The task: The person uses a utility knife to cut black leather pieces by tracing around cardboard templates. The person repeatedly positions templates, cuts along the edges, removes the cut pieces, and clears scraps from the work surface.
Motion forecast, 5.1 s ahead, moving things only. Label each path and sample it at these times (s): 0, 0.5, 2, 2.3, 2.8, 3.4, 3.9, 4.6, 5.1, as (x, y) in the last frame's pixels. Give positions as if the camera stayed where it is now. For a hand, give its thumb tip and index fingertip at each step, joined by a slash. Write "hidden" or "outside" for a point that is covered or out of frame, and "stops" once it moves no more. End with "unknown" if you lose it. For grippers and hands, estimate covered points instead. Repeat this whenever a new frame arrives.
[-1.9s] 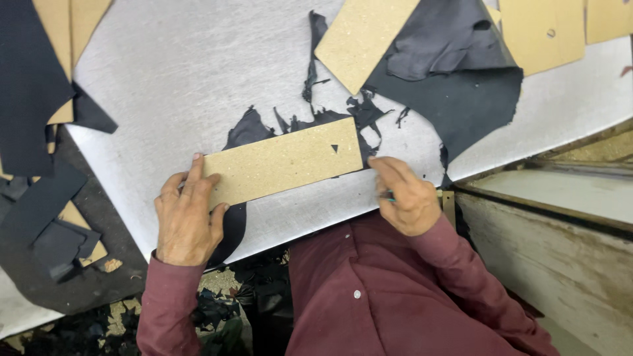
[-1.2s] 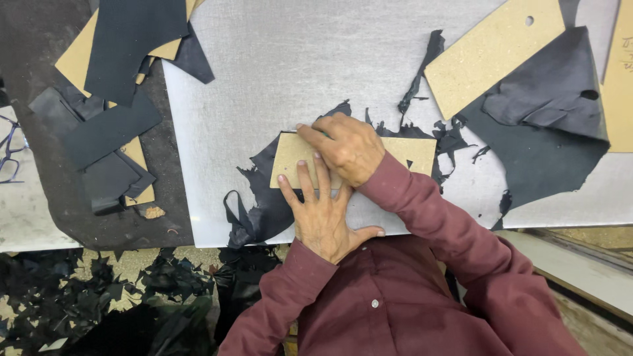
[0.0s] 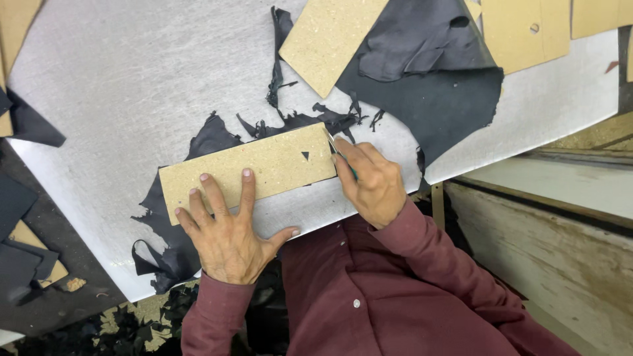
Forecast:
teal utility knife: (343, 159) (345, 144) hidden (237, 237) (264, 186) (375, 152) (386, 173) (434, 138) (448, 118)
long cardboard template with triangular hole: (248, 173) (254, 171) (284, 139) (287, 139) (286, 138) (269, 148) (259, 154) (358, 111) (393, 71)
curved black leather scrap with loop: (163, 237) (163, 237) (163, 237) (163, 237) (163, 237) (163, 237) (163, 237) (208, 213) (138, 224)
small tattered black leather scrap: (344, 121) (344, 121) (344, 121) (344, 121) (344, 121) (344, 121) (344, 121) (395, 141) (422, 152)
left hand: (295, 233)/(247, 173) (291, 240)/(257, 166) (247, 151)/(301, 128) (249, 151)/(297, 122) (242, 156)/(290, 123) (210, 159)/(270, 140) (213, 167)/(261, 141) (213, 200)/(168, 187) (141, 206)/(118, 205)
right hand: (338, 157)/(340, 137) (349, 164)/(347, 144) (197, 224)/(194, 209) (237, 234)/(224, 218) (219, 212)/(195, 197) (323, 170)/(313, 161) (363, 172)/(366, 145) (401, 140)/(411, 132) (416, 111)/(423, 110)

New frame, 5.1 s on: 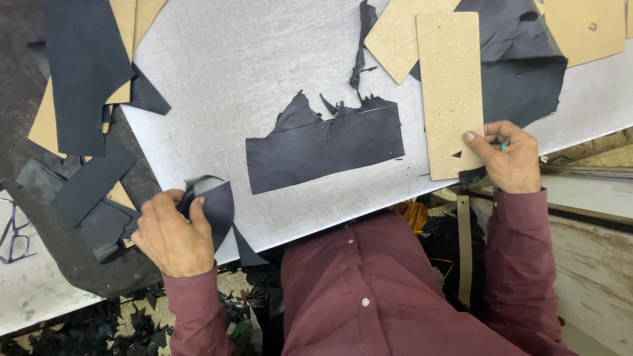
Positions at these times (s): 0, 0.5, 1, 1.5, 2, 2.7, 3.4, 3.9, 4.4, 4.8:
teal utility knife: (503, 145) (526, 154) (394, 152) (443, 164) (376, 227) (511, 178) outside outside (469, 156) (440, 104)
long cardboard template with triangular hole: (451, 96) (530, 64) (320, 173) (214, 171) hidden hidden hidden hidden hidden hidden
rectangular black leather piece: (324, 150) (327, 151) (277, 155) (160, 183) (36, 64) (214, 101) stops
large ragged black leather piece: (514, 64) (514, 64) (514, 64) (514, 64) (514, 64) (554, 72) outside outside (402, 106) (383, 103)
curved black leather scrap with loop: (210, 210) (183, 213) (183, 213) (183, 213) (183, 213) (334, 197) (355, 183) hidden hidden hidden
long stringy black leather scrap: (359, 64) (359, 64) (359, 64) (359, 64) (359, 64) (359, 64) (390, 83) (430, 204) (464, 228) (464, 228)
small tattered black leather scrap: (473, 176) (464, 162) (405, 145) (332, 124) hidden hidden hidden hidden hidden hidden
left hand: (203, 195)/(184, 192) (267, 178)/(251, 182) (216, 176)/(219, 164) (160, 215)/(153, 197) (139, 151)/(132, 121) (347, 200)/(342, 176) (367, 85)/(339, 51) (417, 258)/(423, 250) (361, 165)/(348, 147) (360, 168)/(353, 162)
right hand: (471, 135)/(477, 136) (513, 122)/(516, 117) (374, 160)/(369, 148) (406, 144)/(416, 119) (354, 212)/(354, 200) (499, 156)/(522, 137) outside outside (450, 142)/(453, 120) (425, 112)/(444, 113)

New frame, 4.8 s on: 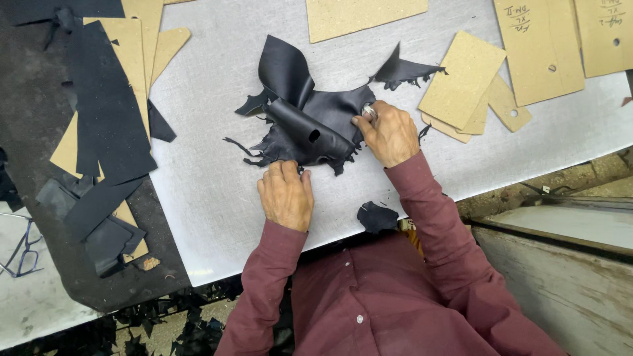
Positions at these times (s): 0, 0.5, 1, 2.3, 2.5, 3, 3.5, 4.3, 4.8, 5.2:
teal utility knife: (369, 114) (450, 157) (468, 171) (413, 257) (391, 244) hidden hidden (389, 222) (409, 244) (414, 239)
large ragged black leather piece: (315, 114) (363, 120) (371, 120) (349, 148) (355, 184) (287, 211) (324, 106) (319, 122) (323, 112) (330, 115)
left hand: (303, 173)/(295, 167) (285, 182)/(285, 172) (321, 185)/(317, 149) (344, 216)/(343, 207) (325, 233)/(324, 206) (195, 186)/(189, 168) (246, 155)/(244, 144) (330, 198)/(305, 160) (357, 137)/(318, 84) (346, 162)/(308, 107)
right hand: (357, 121)/(374, 121) (432, 150)/(449, 142) (452, 155)/(454, 136) (377, 254)/(370, 216) (380, 235)/(363, 194) (369, 173)/(357, 167) (395, 155)/(378, 138) (378, 210)/(371, 193) (380, 240)/(370, 237) (388, 234)/(381, 227)

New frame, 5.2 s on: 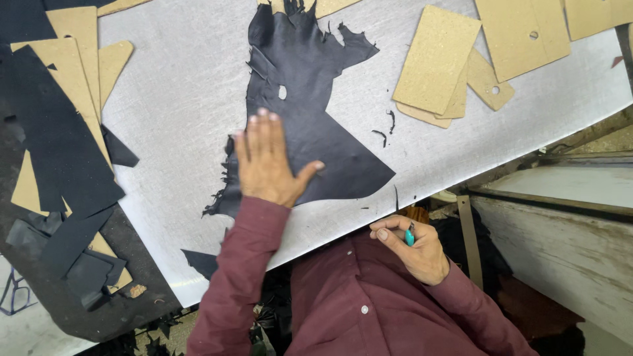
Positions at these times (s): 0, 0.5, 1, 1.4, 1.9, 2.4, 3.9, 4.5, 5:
teal utility knife: (409, 236) (412, 215) (415, 181) outside outside (407, 151) (373, 200) (384, 186) (380, 193)
tapered cardboard template with round hole: (326, 7) (326, 7) (326, 7) outside outside (329, 141) (325, 137) stops
large ragged black leather piece: (297, 124) (298, 93) stops
left hand: (327, 167)/(277, 117) outside unknown
right hand: (382, 234)/(374, 228) (386, 212)/(382, 201) (390, 175)/(393, 155) (363, 6)/outside outside (384, 156)/(381, 153) (360, 191)/(361, 174) (373, 178)/(376, 161) (365, 200)/(373, 160)

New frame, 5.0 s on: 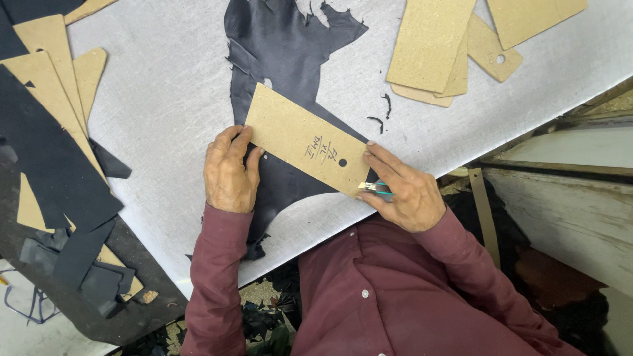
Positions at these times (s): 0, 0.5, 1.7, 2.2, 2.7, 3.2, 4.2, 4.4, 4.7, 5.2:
teal utility knife: (377, 189) (324, 176) (404, 154) (380, 206) (378, 207) (382, 206) (244, 100) (242, 98) (338, 137) (391, 186)
tapered cardboard template with round hole: (307, 139) (297, 138) (296, 142) (301, 142) (301, 141) (300, 142) (295, 156) (294, 154) (298, 149) (303, 153)
left hand: (258, 150)/(247, 128) (243, 143)/(231, 145) (236, 160)/(239, 139) (244, 153)/(245, 141) (242, 151)/(244, 140) (335, 168)/(268, 133) (336, 177)/(259, 136) stops
right hand: (362, 197)/(368, 155) (319, 170)/(314, 142) (376, 146)/(372, 130) (366, 194)/(365, 177) (364, 191)/(363, 176) (367, 196)/(365, 179) (267, 111)/(251, 93) (259, 121)/(249, 94) (361, 156)/(346, 134) (386, 188)/(391, 171)

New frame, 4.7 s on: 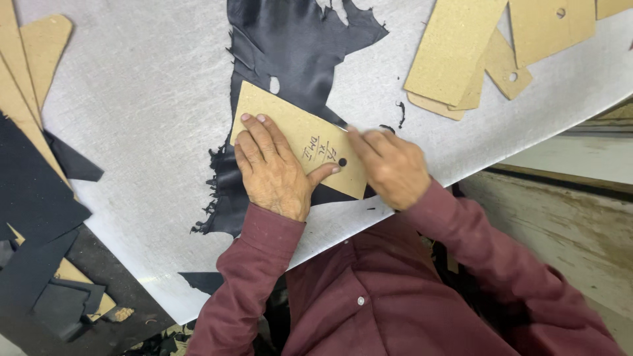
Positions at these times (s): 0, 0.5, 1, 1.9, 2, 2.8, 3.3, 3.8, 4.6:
teal utility knife: (344, 130) (396, 183) (367, 189) (317, 166) (311, 163) (284, 88) (275, 54) (370, 180) (507, 133)
tapered cardboard template with round hole: (300, 139) (303, 144) (297, 133) (330, 139) (327, 136) (319, 158) (312, 154) (309, 152) (455, 79)
left hand: (337, 172)/(260, 121) (337, 172)/(262, 119) (334, 162)/(258, 110) (301, 131)/(307, 94) (302, 136)/(307, 98) (322, 160)/(298, 130) (323, 162)/(296, 133) (311, 157)/(284, 128) (283, 147)/(253, 140)
right hand: (366, 151)/(354, 127) (390, 184)/(396, 168) (366, 212)/(372, 191) (291, 165)/(282, 150) (335, 178)/(323, 160) (274, 128)/(258, 122) (266, 115)/(246, 115) (343, 178)/(349, 133) (473, 121)/(487, 113)

